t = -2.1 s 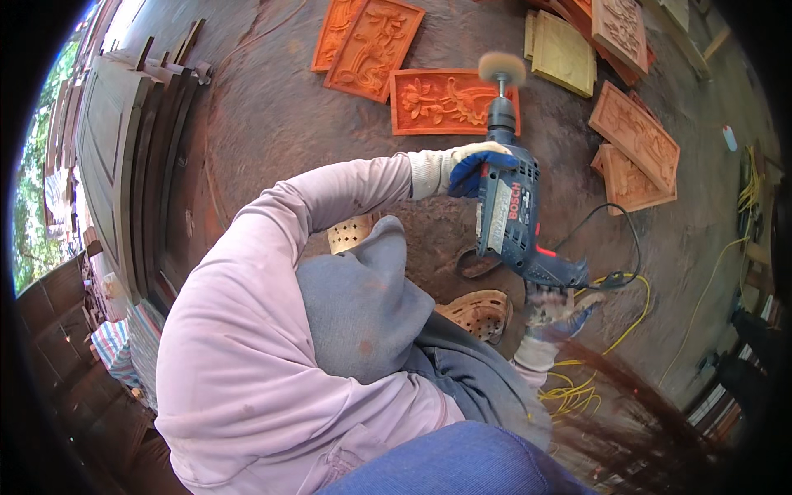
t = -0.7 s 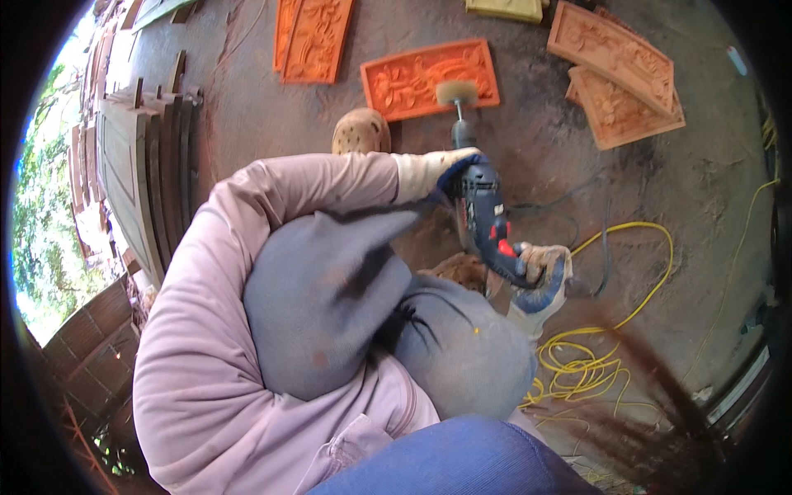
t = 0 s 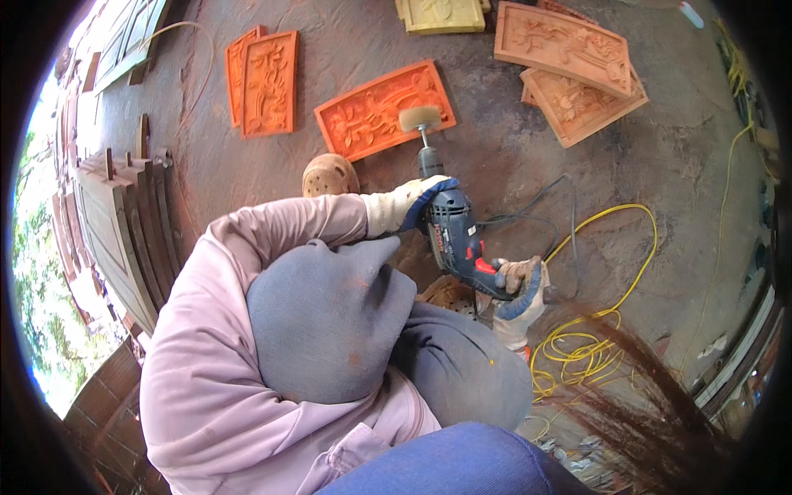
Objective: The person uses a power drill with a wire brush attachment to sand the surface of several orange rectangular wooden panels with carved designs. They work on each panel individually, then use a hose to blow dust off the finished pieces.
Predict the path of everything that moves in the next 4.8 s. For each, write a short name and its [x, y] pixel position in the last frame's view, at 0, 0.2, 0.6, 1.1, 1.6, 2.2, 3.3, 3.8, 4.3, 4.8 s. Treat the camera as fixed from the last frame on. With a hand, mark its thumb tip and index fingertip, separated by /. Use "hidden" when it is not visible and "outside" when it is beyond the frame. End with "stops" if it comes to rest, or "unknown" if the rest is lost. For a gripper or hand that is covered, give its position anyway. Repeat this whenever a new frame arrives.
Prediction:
blue Bosch power drill with brush wheel: [453, 228] [465, 227] [450, 211] [457, 207] [457, 173] [470, 162] [558, 149] [507, 179] [452, 218] [444, 251]
left hand: [444, 225]/[459, 184] [450, 218]/[464, 185] [443, 186]/[456, 168] [444, 172]/[453, 167] [435, 124]/[450, 140] [450, 116]/[465, 130] [519, 121]/[543, 133] [481, 138]/[500, 151] [449, 193]/[458, 174] [434, 221]/[444, 217]
right hand: [542, 262]/[527, 280] [547, 267]/[530, 284] [537, 247]/[524, 263] [538, 243]/[522, 263] [547, 164]/[540, 189] [565, 155]/[555, 177] [644, 92]/[645, 117] [603, 167]/[587, 189] [537, 253]/[519, 270] [533, 272]/[519, 292]

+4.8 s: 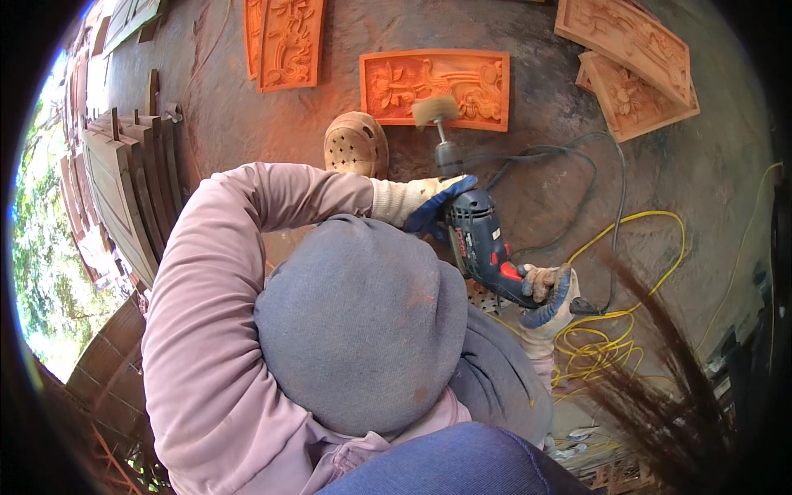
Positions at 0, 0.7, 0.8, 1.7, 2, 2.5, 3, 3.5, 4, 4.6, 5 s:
blue Bosch power drill with brush wheel: [476, 231] [453, 183] [441, 185] [517, 180] [559, 156] [538, 199] [531, 215] [581, 195] [516, 216] [506, 193] [514, 175]
orange carved wooden panel: [436, 88] [436, 88] [436, 88] [436, 88] [436, 88] [436, 88] [436, 88] [418, 82] [380, 87] stops
left hand: [469, 197]/[476, 192] [434, 134]/[447, 140] [428, 127]/[443, 142] [492, 119]/[508, 140] [516, 106]/[545, 125] [518, 138]/[526, 149] [510, 153]/[513, 159] [389, 103]/[426, 38] [445, 189]/[453, 193] [479, 138]/[506, 159] [481, 124]/[511, 145]
right hand: [569, 270]/[552, 288] [543, 211]/[527, 228] [536, 205]/[521, 222] [610, 206]/[594, 228] [655, 136]/[649, 161] [629, 232]/[610, 251] [622, 269]/[600, 277] [671, 293]/[647, 292] [627, 273]/[605, 276] [602, 184]/[593, 206] [603, 158]/[596, 154]

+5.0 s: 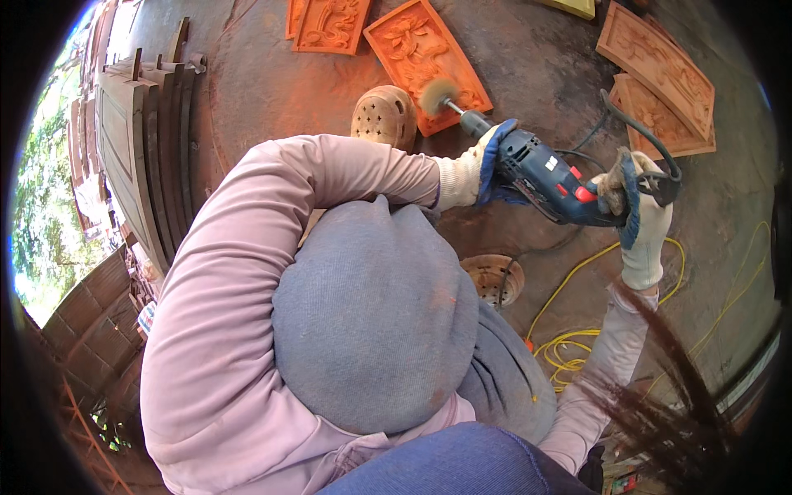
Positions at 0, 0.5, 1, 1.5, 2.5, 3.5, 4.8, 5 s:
blue Bosch power drill with brush wheel: [540, 171] [540, 187] [529, 210] [543, 203] [575, 168] [538, 172] [480, 154] [478, 137]
left hand: [513, 118]/[538, 144] [523, 127]/[536, 152] [515, 155]/[527, 183] [534, 145]/[543, 174] [477, 56]/[416, 24] [524, 120]/[543, 148] [476, 114]/[488, 108] [472, 107]/[479, 93]
right hand: [628, 167]/[621, 162] [624, 203]/[616, 209] [615, 229]/[606, 243] [623, 239]/[612, 245] [653, 246]/[633, 234] [628, 216]/[610, 234] [577, 182]/[559, 208] [581, 165]/[563, 183]

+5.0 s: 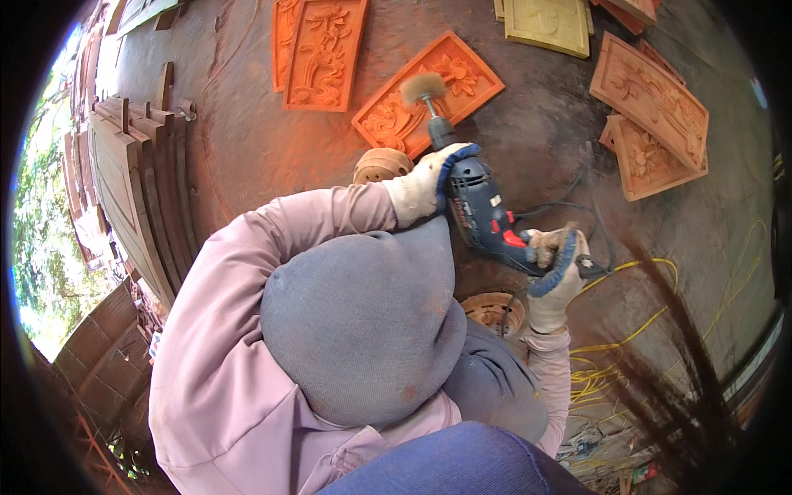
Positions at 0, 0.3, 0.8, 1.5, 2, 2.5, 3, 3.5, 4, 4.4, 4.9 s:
blue Bosch power drill with brush wheel: [476, 202] [488, 173] [499, 155] [488, 181] [460, 195] [459, 188] [447, 143] [468, 146] [462, 168] [475, 145] [484, 166]
left hand: [469, 166]/[476, 149] [469, 120]/[477, 122] [472, 109]/[480, 112] [478, 127]/[496, 130] [473, 138]/[466, 150] [438, 135]/[449, 136] [427, 88]/[442, 101] [445, 94]/[456, 106] [439, 111]/[446, 121] [441, 96]/[459, 106] [455, 112]/[469, 122]
right hand: [573, 230]/[555, 247] [586, 187]/[570, 213] [599, 165]/[586, 184] [557, 234]/[551, 232] [538, 252]/[517, 265] [552, 209]/[535, 230] [534, 136]/[525, 140] [564, 147]/[551, 167] [556, 165]/[543, 184] [563, 125]/[553, 126] [583, 151]/[572, 162]

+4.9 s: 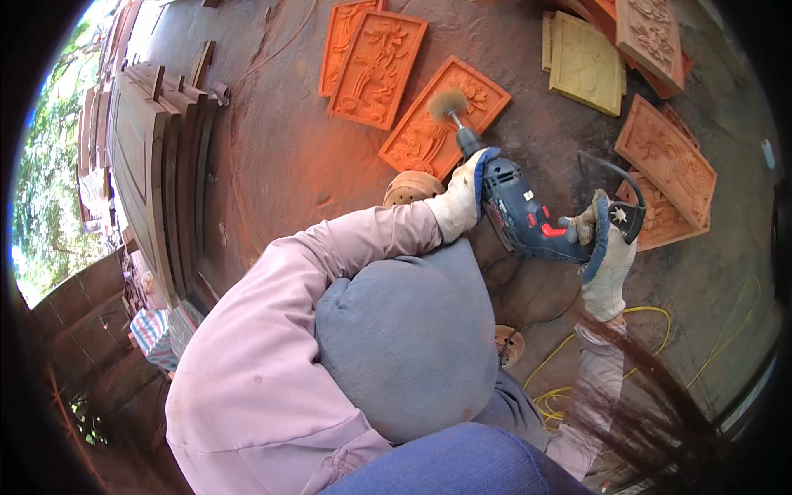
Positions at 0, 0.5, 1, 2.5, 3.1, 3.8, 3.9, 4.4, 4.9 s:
blue Bosch power drill with brush wheel: [512, 202] [626, 192] [592, 253] [592, 195] [584, 197] [518, 223] [509, 211] [518, 230] [462, 185]
orange carved wooden panel: [444, 120] [446, 122] [432, 143] stops
left hand: [489, 146]/[500, 158] [476, 145]/[433, 80] [496, 220]/[483, 206] [555, 151]/[585, 166] [553, 152]/[576, 168] [506, 163]/[516, 176] [500, 147]/[507, 162] [521, 171]/[523, 183] [441, 135]/[454, 148]
right hand: [605, 200]/[594, 209] [718, 265]/[699, 274] [691, 310]/[666, 324] [692, 169]/[674, 163] [667, 165]/[660, 178] [597, 238]/[585, 242] [589, 231]/[576, 234] [596, 273]/[573, 282] [531, 160]/[521, 157]

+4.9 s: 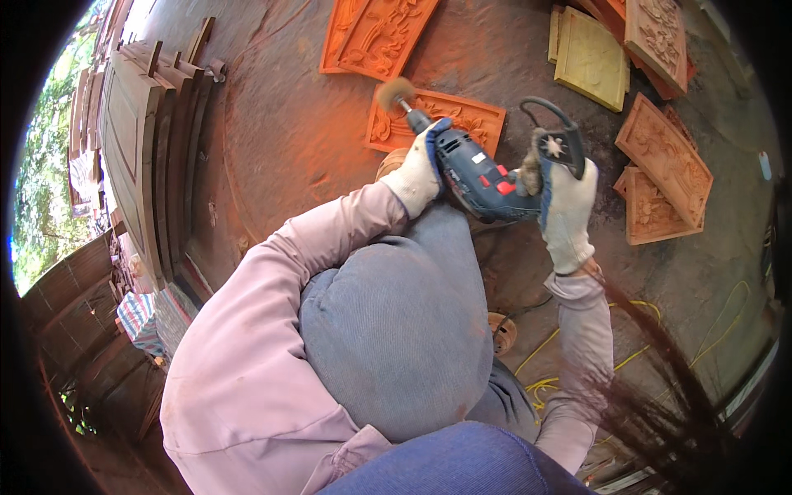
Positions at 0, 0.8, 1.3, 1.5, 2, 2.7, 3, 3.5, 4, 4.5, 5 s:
blue Bosch power drill with brush wheel: [469, 170] [591, 202] [614, 250] [620, 259] [623, 263] [608, 251] [603, 259] [561, 262] [516, 272] [573, 252] [562, 216]
orange carved wooden panel: [436, 127] [436, 127] [436, 127] [437, 129] [449, 98] [472, 109] [494, 136] stops
orange carved wooden panel: [389, 30] [391, 19] [358, 45] [363, 56] stops
left hand: [448, 120]/[460, 133] [412, 65]/[365, 21] [382, 96]/[365, 45] [438, 121]/[428, 76] [416, 166]/[425, 123] [423, 115]/[427, 62] [482, 164]/[468, 162] [557, 203]/[570, 229] [507, 220]/[517, 239] [576, 199]/[578, 219] [552, 169]/[557, 178]
right hand: [543, 148]/[532, 144] [679, 272]/[654, 282] [691, 334]/[669, 333] [688, 342]/[670, 330] [662, 359]/[689, 344] [676, 330]/[656, 332] [688, 327]/[663, 328] [641, 307]/[624, 321] [605, 288]/[591, 301] [655, 286]/[637, 302] [644, 246]/[631, 254]

